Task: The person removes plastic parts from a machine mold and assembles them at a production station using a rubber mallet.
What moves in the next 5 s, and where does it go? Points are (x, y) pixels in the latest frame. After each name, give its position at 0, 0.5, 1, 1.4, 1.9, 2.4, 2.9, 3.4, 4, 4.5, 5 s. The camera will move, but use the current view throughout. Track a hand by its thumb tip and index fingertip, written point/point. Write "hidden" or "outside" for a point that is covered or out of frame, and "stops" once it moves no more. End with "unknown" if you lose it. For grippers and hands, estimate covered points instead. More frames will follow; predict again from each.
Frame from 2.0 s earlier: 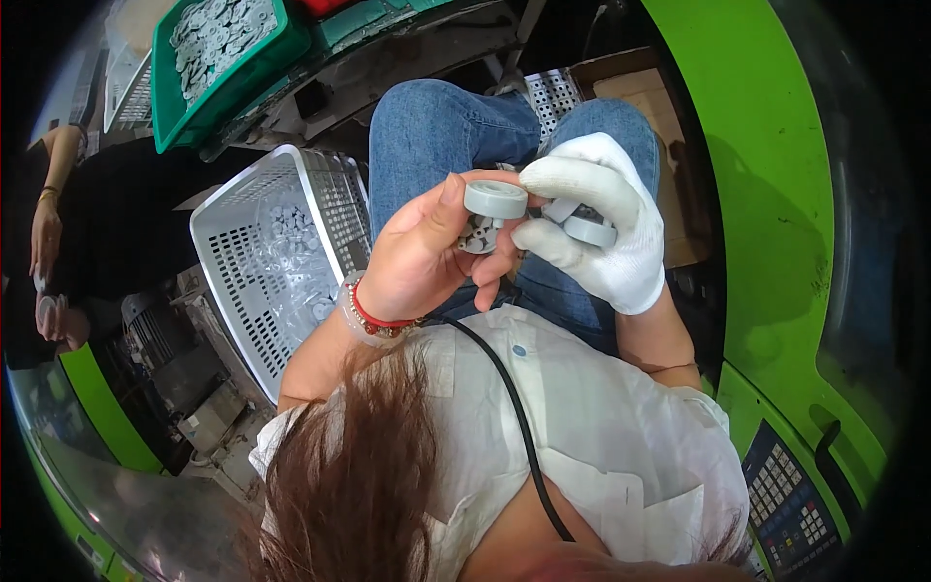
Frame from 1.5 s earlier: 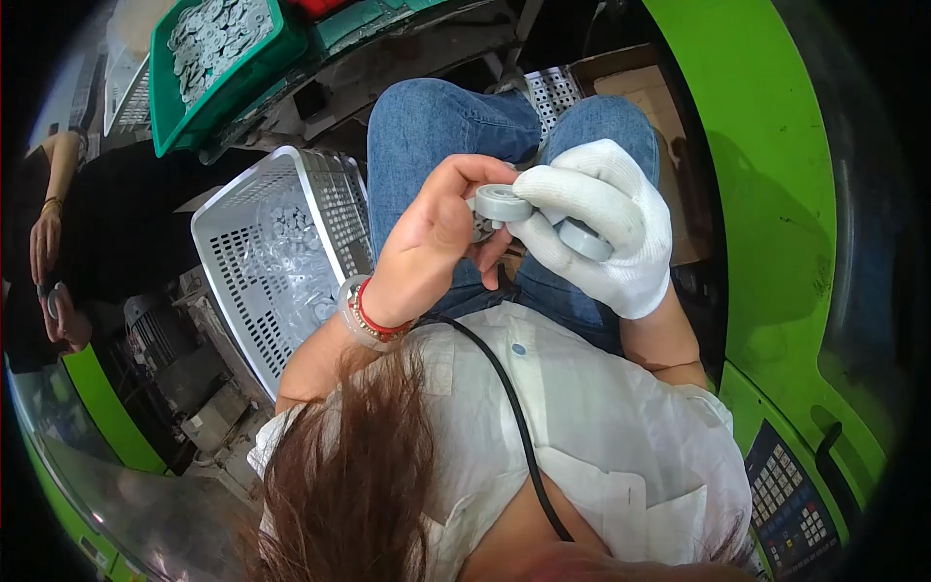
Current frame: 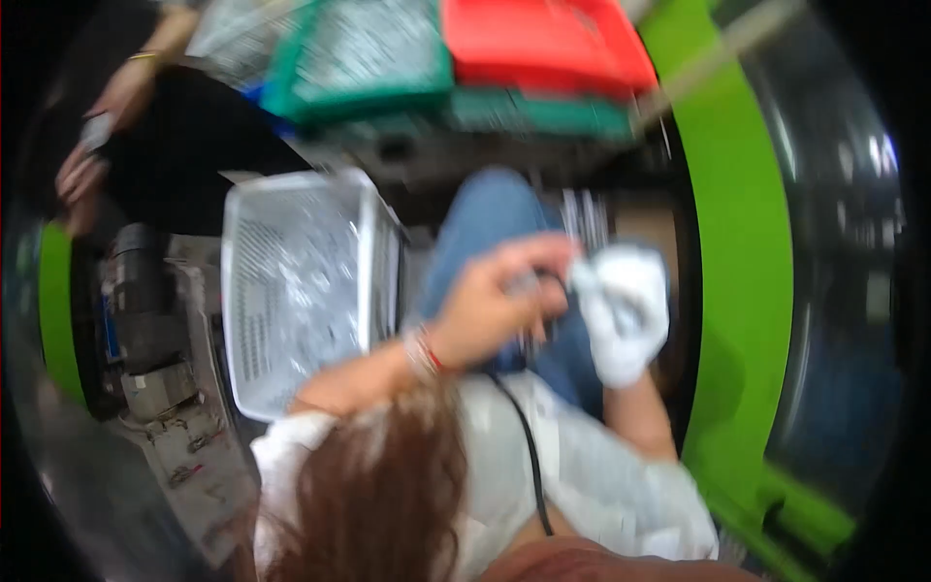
gray plastic wheel: (577, 275) (517, 229) (519, 236) (545, 235) (505, 187) (499, 129) (494, 144) (487, 142) (498, 144) (495, 146) (503, 148)
gray plastic wheel: hidden (469, 253) (473, 267) (498, 259) (482, 217) (464, 173) (460, 183) (456, 182) (466, 183) stops
handful of gray plastic wheels: (626, 313) (564, 275) (561, 288) (583, 282) (603, 197) stops
left hand: (559, 291)/(570, 255) (512, 253)/(514, 197) (516, 266)/(512, 200) (544, 259)/(537, 206) (506, 214)/(493, 156) (496, 153)/(485, 105) (490, 168)/(482, 117) (491, 165)/(476, 114) (504, 168)/(484, 122) stops
right hand: (577, 290)/(596, 280) (526, 251)/(536, 237) (528, 261)/(540, 244) (550, 255)/(568, 242) (574, 187)/(584, 170) (587, 184)/(590, 177) (585, 186)/(587, 178) stops

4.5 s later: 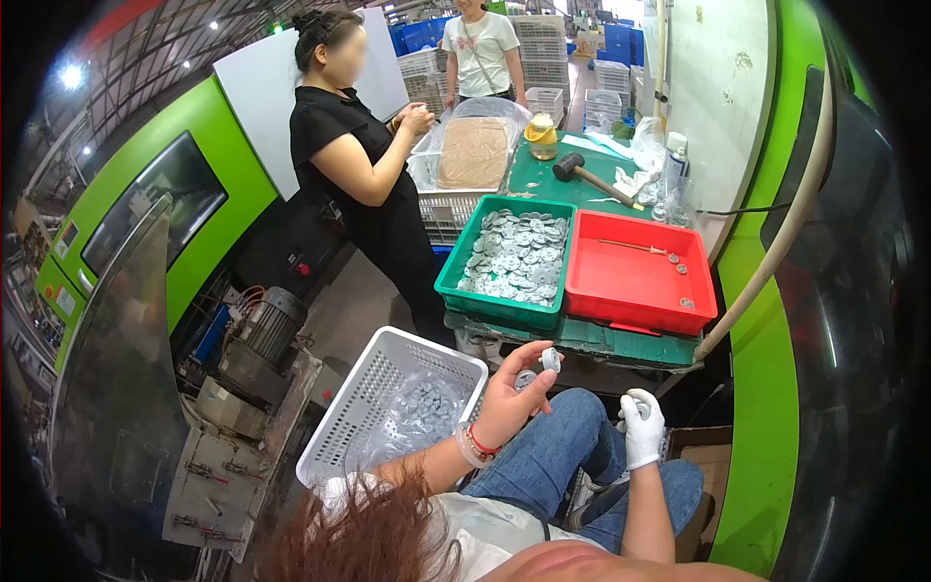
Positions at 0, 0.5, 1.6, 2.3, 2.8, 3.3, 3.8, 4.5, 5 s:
gray plastic wheel: (550, 361) (554, 363) (556, 367) (556, 369) (558, 369) (559, 369) (561, 369) (565, 372) (566, 377)

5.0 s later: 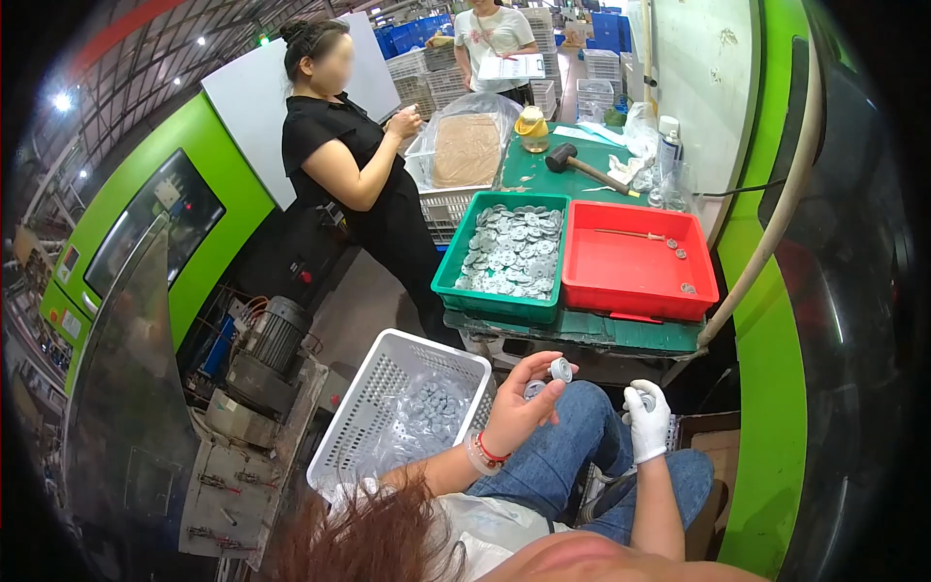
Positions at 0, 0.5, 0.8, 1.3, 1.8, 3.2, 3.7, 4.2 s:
gray plastic wheel: (561, 371) (563, 370) (568, 384) (579, 412) (574, 417) (553, 408) (563, 416) (478, 351)
gray plastic wheel: (534, 390) (537, 390) (541, 402) (547, 416) (540, 419) (530, 419) (545, 429) hidden
handful of gray plastic wheels: (647, 402) (644, 402) (641, 416) (611, 441) (600, 445) (599, 442) (578, 441) (580, 424)
left hand: (558, 384)/(557, 355) (560, 383)/(559, 355) (564, 396)/(565, 366) (574, 439)/(577, 397) (570, 446)/(571, 400) (551, 424)/(553, 391) (560, 430)/(570, 400) (484, 370)/(477, 339)
right hand: (629, 391)/(634, 386) (625, 392)/(630, 389) (618, 409)/(624, 400) (587, 430)/(595, 406) (572, 436)/(582, 412) (574, 434)/(580, 421) (551, 436)/(556, 422) (563, 428)/(569, 415)

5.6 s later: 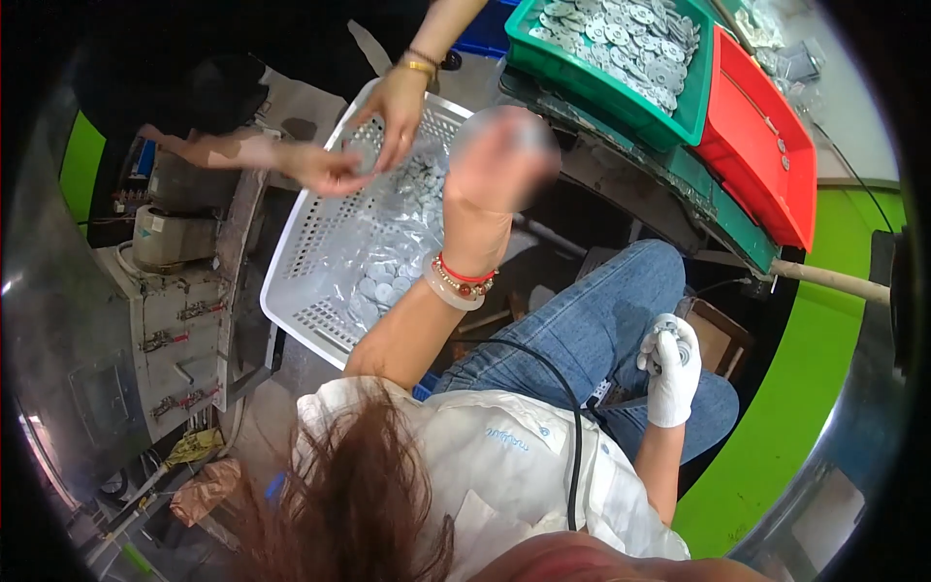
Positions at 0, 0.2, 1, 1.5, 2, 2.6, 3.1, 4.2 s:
gray plastic wheel: (529, 138) (531, 96) (483, 134) stops
handful of gray plastic wheels: (671, 348) (674, 346) (672, 338) (531, 289) (549, 288) (537, 283) (495, 236) (493, 212)
left hand: (521, 150)/(522, 116) (522, 114)/(519, 80) (514, 73)/(501, 51) (524, 240)/(564, 255) (554, 244)/(596, 253) (544, 242)/(583, 240) (479, 207)/(515, 204) (467, 189)/(495, 180)
right hand: (665, 333)/(661, 322) (668, 334)/(662, 322) (668, 326)/(663, 314) (526, 288)/(532, 274) (549, 289)/(554, 266) (537, 301)/(545, 263) (527, 208)/(541, 155) (543, 220)/(550, 185)

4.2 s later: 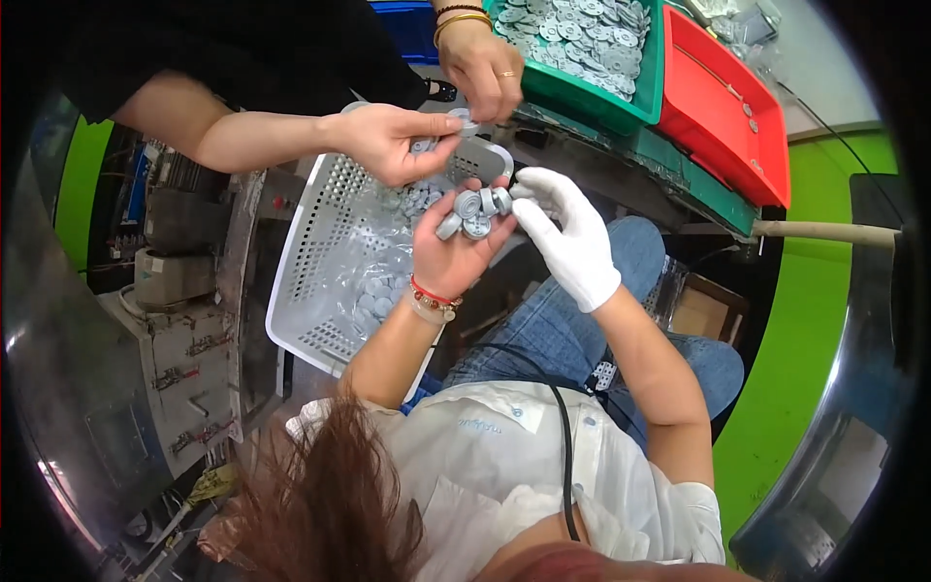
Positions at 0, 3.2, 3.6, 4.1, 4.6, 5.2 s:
handful of gray wheel inserts: hidden (740, 161) (740, 161) (736, 167) (733, 173) (727, 109)
left hand: (448, 193)/(473, 181) (416, 227)/(403, 218) (527, 164)/(532, 143) (755, 187)/(745, 176) (753, 190)/(749, 186) (750, 96)/(746, 108)
right hand: (520, 210)/(522, 178) outside (811, 554)/(794, 559) unknown

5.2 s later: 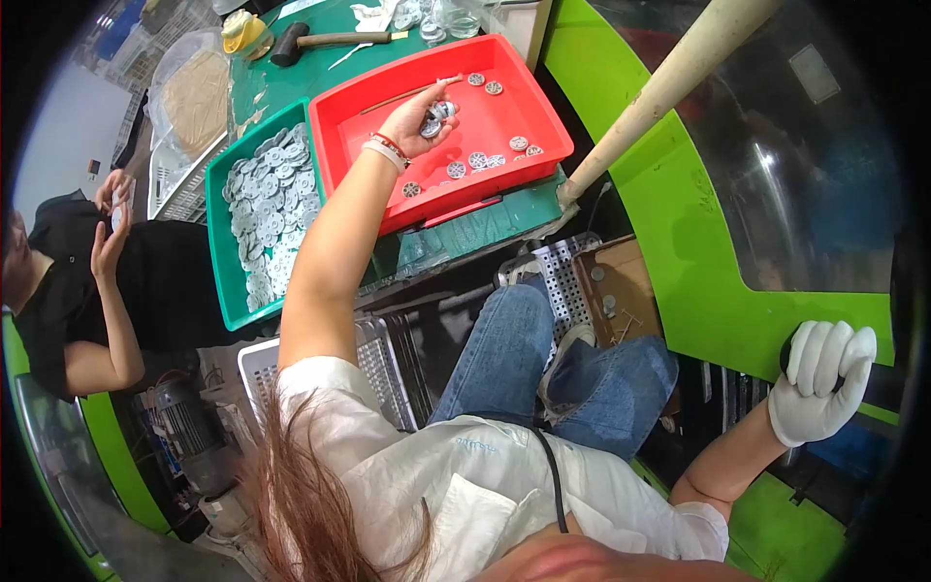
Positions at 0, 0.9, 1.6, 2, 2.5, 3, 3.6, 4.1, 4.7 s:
handful of gray wheel inserts: (438, 118) (452, 144) (468, 152) (461, 164) (599, 468) (611, 398) (592, 342) (604, 335) (611, 327)
gray wheel insert: hidden hidden hidden hidden (650, 468) (882, 342) (887, 229) stops
green sliding machine door: (749, 167) (749, 167) (749, 167) (756, 172) (802, 301) hidden hidden hidden hidden
left hand: (438, 83)/(449, 96) (462, 158)/(458, 150) (476, 166)/(469, 159) (462, 147)/(478, 123) (623, 447)/(662, 447) (642, 395)/(662, 383) (629, 327)/(639, 315) (636, 319)/(653, 315) (643, 312)/(660, 306)
right hand: (867, 355)/(842, 381) (867, 360)/(842, 385) (867, 364)/(842, 379) (819, 378)/(850, 405) (634, 488)/(669, 462) (884, 353)/(887, 342) (889, 231)/(892, 225) stops

